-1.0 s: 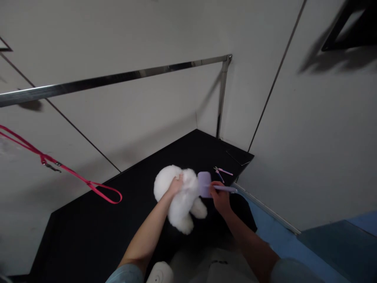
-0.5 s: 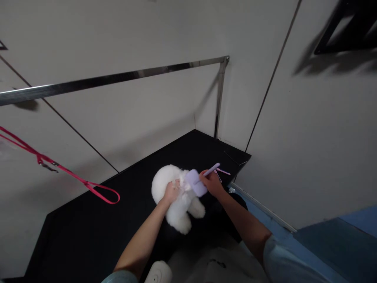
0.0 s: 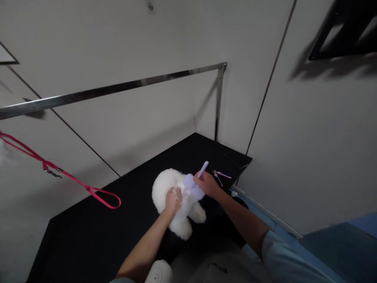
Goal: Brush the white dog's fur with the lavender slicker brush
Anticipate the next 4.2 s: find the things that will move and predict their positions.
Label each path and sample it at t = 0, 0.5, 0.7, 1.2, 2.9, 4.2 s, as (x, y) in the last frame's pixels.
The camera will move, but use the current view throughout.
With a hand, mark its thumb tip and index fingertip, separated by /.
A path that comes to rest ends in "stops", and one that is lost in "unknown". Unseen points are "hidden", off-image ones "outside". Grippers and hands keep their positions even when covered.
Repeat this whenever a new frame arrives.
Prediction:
lavender slicker brush: (195, 184) (191, 195) (206, 183) (192, 200) (208, 176) (189, 201)
right hand: (196, 178)/(196, 180) (197, 188)/(197, 189) (201, 188)/(201, 188) (198, 195)/(198, 195) (202, 183)/(203, 183) (197, 200)/(198, 198)

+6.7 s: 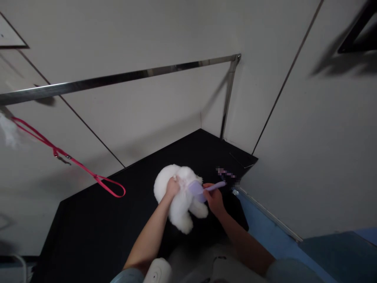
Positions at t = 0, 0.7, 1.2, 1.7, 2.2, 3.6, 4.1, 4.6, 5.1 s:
lavender slicker brush: (200, 190) (193, 184) (204, 169) (196, 184) (208, 168) (201, 201) (200, 190) (202, 184) (199, 196)
right hand: (204, 190)/(204, 188) (198, 184)/(197, 181) (201, 176)/(202, 172) (202, 176)/(202, 174) (207, 165)/(207, 162) (203, 186)/(201, 180) (201, 187)/(200, 183) stops

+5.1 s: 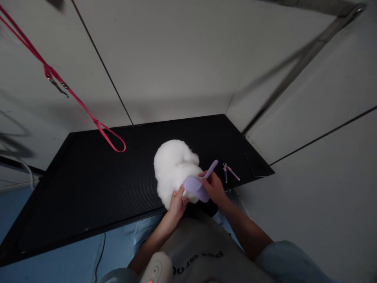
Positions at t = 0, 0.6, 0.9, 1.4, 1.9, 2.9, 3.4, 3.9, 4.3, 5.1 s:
lavender slicker brush: (197, 187) (196, 189) (196, 190) (204, 182) (206, 182) (206, 194) (203, 188) (199, 176) (191, 185) (200, 162)
left hand: (185, 185)/(184, 192) (184, 188)/(184, 185) (183, 188)/(184, 188) (186, 190)/(185, 188) (186, 191)/(185, 190) (185, 190)/(185, 188) (185, 191)/(184, 191) (188, 192)/(186, 189) (190, 193)/(188, 189) (193, 194)/(191, 193)
right hand: (203, 178)/(204, 174) (204, 178)/(205, 174) (204, 180)/(205, 176) (205, 181)/(207, 177) (207, 179)/(207, 175) (210, 188)/(211, 184) (207, 184)/(208, 180) (199, 174)/(199, 171) (194, 177)/(194, 174) (198, 166)/(200, 165)

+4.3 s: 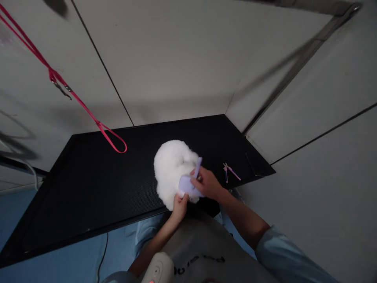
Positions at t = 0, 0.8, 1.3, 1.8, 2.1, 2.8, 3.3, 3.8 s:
lavender slicker brush: (191, 184) (200, 161) (195, 174) (194, 190) (196, 192) (212, 193) (197, 202) (211, 202)
left hand: (190, 192)/(189, 188) (194, 193)/(192, 193) (190, 191)/(189, 188) (183, 189)/(183, 187) (181, 189)/(181, 182) (185, 191)/(185, 186) (189, 187)/(193, 186) (188, 189)/(192, 187)
right hand: (194, 176)/(194, 173) (198, 165)/(199, 164) (197, 172)/(197, 169) (200, 180)/(201, 177) (202, 184)/(204, 180) (209, 193)/(214, 192) (207, 202)/(211, 201) (215, 199)/(219, 201)

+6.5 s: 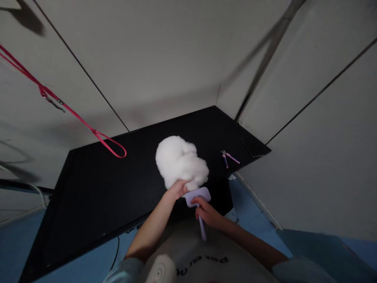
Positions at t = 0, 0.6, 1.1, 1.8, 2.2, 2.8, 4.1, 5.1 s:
lavender slicker brush: (198, 200) (196, 190) (199, 207) (203, 206) (202, 172) (204, 171) (201, 170) (199, 160)
left hand: (191, 179)/(194, 175) (186, 180)/(191, 178) (189, 181)/(191, 177) (188, 178)/(190, 171) (189, 177)/(190, 171) (186, 177)/(186, 169) unknown
right hand: (196, 209)/(191, 204) (197, 203)/(193, 199) (198, 217)/(193, 216) (206, 222)/(195, 209) (200, 174)/(199, 172) (201, 174)/(202, 174) (201, 163)/(202, 164) (199, 153)/(201, 154)

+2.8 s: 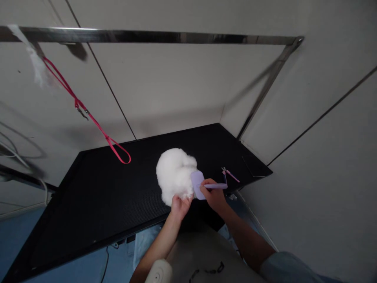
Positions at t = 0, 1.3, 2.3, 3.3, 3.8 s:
lavender slicker brush: (201, 186) (198, 184) (198, 174) (190, 173) (200, 170)
right hand: (198, 188)/(198, 188) (199, 177)/(199, 178) (198, 167)/(199, 168) (187, 175)/(189, 175) (196, 171)/(198, 171)

